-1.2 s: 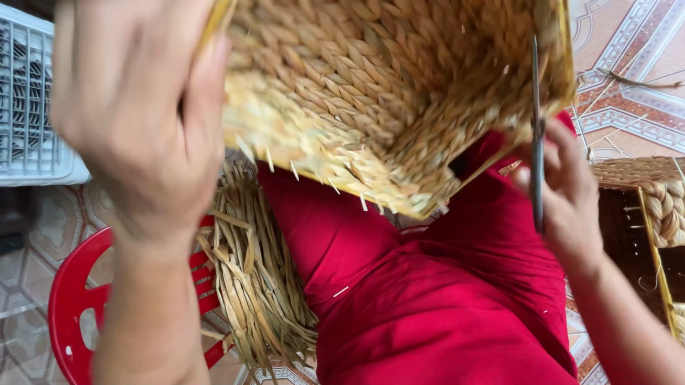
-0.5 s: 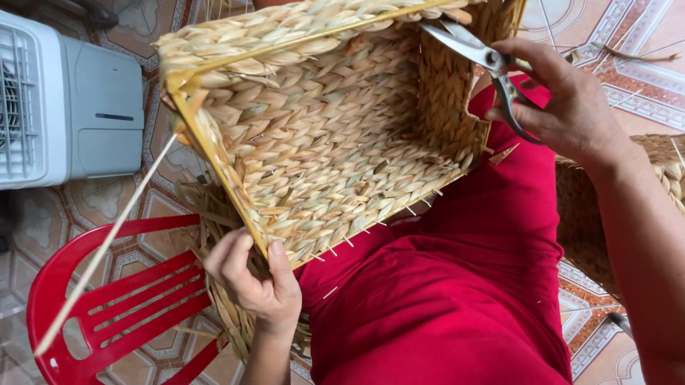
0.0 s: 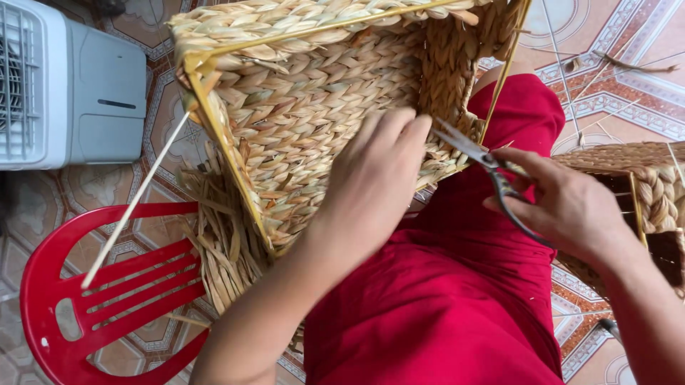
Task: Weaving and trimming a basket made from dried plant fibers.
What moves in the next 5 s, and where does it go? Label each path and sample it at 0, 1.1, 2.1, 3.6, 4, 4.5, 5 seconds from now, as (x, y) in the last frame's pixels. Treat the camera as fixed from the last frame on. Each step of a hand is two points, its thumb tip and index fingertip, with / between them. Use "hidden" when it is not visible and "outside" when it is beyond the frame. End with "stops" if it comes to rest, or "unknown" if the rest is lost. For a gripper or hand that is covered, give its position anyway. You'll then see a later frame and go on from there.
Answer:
rectangular woven basket with yellow frame: (337, 112) (346, 106) (343, 95) (347, 85) stops
metal scissors with dark handles: (488, 163) (447, 143) (444, 146) (452, 147) (470, 148) (500, 181) (485, 173)
left hand: (414, 148)/(422, 117) (410, 112)/(409, 113) (396, 114)/(394, 111) (388, 110)/(387, 108) (399, 107)/(395, 108) (438, 147)/(435, 142) (441, 129)/(439, 133)
right hand: (486, 206)/(502, 154) (457, 169)/(464, 144) (455, 167)/(441, 140) (451, 172)/(455, 132) (473, 171)/(469, 136) (498, 219)/(510, 174) (488, 202)/(488, 162)

